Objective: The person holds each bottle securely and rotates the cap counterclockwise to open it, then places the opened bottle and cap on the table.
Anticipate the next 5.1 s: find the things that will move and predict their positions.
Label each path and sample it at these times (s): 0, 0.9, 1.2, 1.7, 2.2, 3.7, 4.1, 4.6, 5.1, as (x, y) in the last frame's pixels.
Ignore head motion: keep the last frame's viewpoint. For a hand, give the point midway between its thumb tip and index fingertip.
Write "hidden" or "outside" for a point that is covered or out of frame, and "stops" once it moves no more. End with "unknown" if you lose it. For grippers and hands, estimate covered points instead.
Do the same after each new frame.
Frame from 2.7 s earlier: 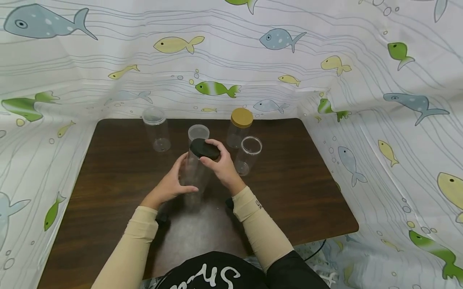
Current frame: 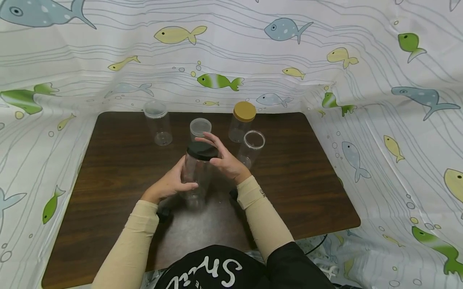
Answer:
wide clear plastic jar: (198, 171) (191, 164) (194, 171) (192, 168) (186, 166) (187, 167) (194, 170) (198, 173) (188, 162)
black lid with white liner: (203, 150) (197, 147) (199, 150) (194, 146) (188, 144) (189, 145) (195, 150) (199, 152) (189, 140)
left hand: (191, 167) (186, 162) (189, 166) (185, 164) (180, 161) (182, 163) (187, 166) (190, 168) (181, 156)
right hand: (202, 146) (191, 147) (196, 151) (206, 139) (190, 148) (190, 148) (197, 146) (205, 145) (199, 146)

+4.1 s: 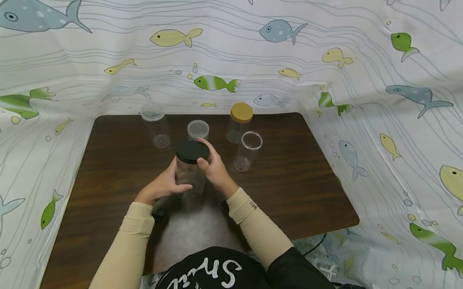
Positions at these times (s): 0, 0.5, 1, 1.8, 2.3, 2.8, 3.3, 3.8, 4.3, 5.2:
wide clear plastic jar: (192, 172) (195, 174) (185, 164) (191, 171) (187, 168) (186, 168) (191, 171) stops
black lid with white liner: (192, 152) (196, 153) (186, 142) (194, 151) (189, 147) (188, 147) (194, 150) (194, 150) (188, 148) (193, 151)
left hand: (185, 168) (187, 169) (179, 158) (187, 166) (180, 164) (179, 163) (185, 168) (183, 167) stops

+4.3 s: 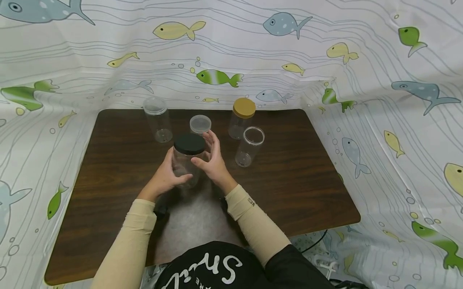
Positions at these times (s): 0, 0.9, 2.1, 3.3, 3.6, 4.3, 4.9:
wide clear plastic jar: (188, 165) (190, 166) (156, 147) stops
black lid with white liner: (190, 143) (195, 145) (214, 165) stops
left hand: (181, 159) (182, 162) (149, 149) (146, 155) (122, 146) (147, 119) (148, 118)
right hand: (197, 143) (195, 145) (207, 164) (207, 167) stops

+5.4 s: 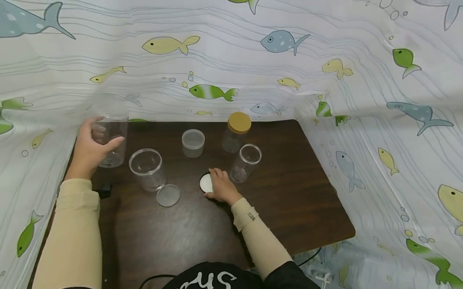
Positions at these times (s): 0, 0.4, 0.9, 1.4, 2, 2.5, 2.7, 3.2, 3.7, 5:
tall clear plastic bottle: (111, 133) (113, 144) (135, 162) (173, 175) (184, 183) (186, 180) (185, 181) (186, 188) (184, 180) (186, 179)
translucent screw cap: (109, 107) (122, 115) (144, 129) (183, 144) (195, 154) (194, 155) (194, 156) (193, 160) (191, 155) (191, 152)
left hand: (105, 126) (111, 134) (135, 147) (173, 164) (185, 174) (184, 176) (186, 178) (187, 182) (185, 177) (187, 174)
right hand: (201, 183) (198, 182) (197, 160) (190, 145) (184, 149) (184, 149) (184, 152) (188, 153) (187, 156) (195, 148)

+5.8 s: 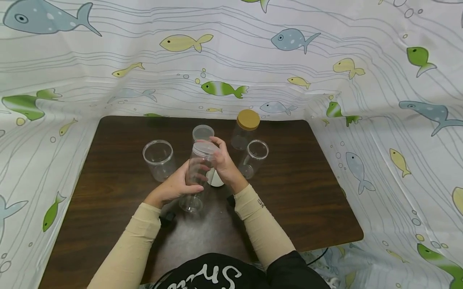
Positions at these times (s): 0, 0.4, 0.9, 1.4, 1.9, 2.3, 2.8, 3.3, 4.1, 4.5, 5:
left hand: (200, 174) (193, 168) (197, 174) (196, 174) (191, 170) (198, 175) (195, 174) (192, 173) (197, 178) (193, 176) (198, 182)
right hand: (208, 145) (206, 152) (201, 151) (202, 150) (202, 152) (201, 150) (203, 149) (203, 152) (206, 151) (204, 158) (197, 158)

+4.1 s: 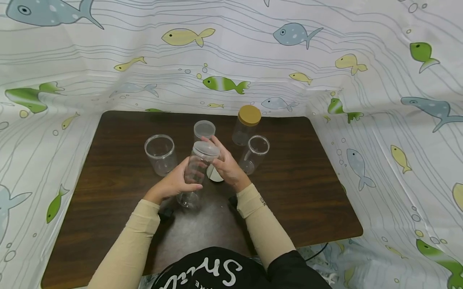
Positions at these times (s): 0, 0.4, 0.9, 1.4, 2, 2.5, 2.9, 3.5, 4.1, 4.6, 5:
right hand: (208, 145) (205, 152) (198, 153) (200, 152) (206, 149) (200, 152) (207, 148) (203, 151) (201, 154) (207, 148) (209, 151)

